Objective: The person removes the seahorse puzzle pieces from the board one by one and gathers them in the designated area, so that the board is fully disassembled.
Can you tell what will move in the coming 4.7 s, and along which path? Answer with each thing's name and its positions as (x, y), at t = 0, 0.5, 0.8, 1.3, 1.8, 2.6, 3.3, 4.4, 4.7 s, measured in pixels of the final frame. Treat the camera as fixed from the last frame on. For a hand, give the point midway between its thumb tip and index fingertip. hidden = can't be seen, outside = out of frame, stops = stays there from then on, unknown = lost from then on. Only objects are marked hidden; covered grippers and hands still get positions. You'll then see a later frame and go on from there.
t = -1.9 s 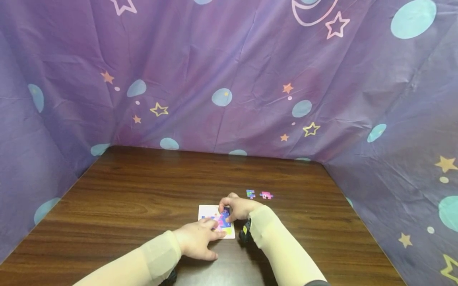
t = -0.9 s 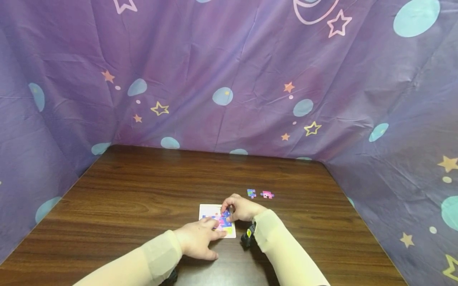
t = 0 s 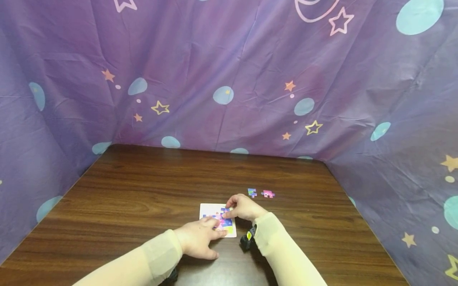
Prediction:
dark blue corner puzzle piece: (226, 211) (226, 210) (225, 210) (224, 212) (232, 206) (276, 193) (282, 196) stops
right hand: (232, 210) (232, 211) (230, 211) (233, 207) (238, 199) (282, 188) (289, 192) (257, 191) (231, 208)

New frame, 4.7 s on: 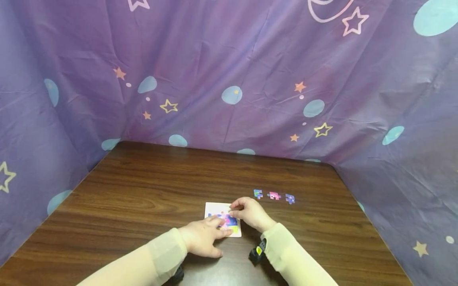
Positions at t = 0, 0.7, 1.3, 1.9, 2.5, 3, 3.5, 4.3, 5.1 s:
left hand: (235, 240) (233, 232) (228, 235) stops
right hand: (237, 209) (234, 208) (234, 208) (233, 208) (220, 207) (218, 210) stops

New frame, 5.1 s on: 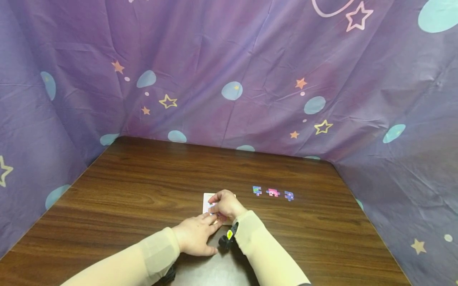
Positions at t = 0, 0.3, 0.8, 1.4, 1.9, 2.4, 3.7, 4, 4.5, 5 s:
blue and white edge puzzle piece: (211, 208) (211, 208) (211, 208) (211, 208) (211, 207) (211, 208) (211, 207) (212, 206) (212, 203) (218, 198)
right hand: (216, 207) (216, 206) (216, 207) (216, 206) (216, 205) (216, 204) (217, 205) (218, 202) (218, 199) (227, 194)

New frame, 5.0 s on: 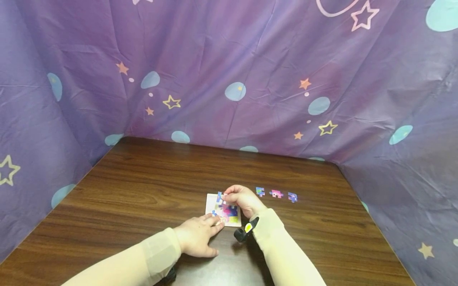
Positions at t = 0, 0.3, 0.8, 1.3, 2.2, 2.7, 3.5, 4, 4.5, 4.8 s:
blue and white edge puzzle piece: (221, 199) (235, 200) (260, 202) (264, 204) stops
right hand: (230, 195) (244, 196) (267, 198) (270, 202) (267, 199) (239, 199) (229, 206) stops

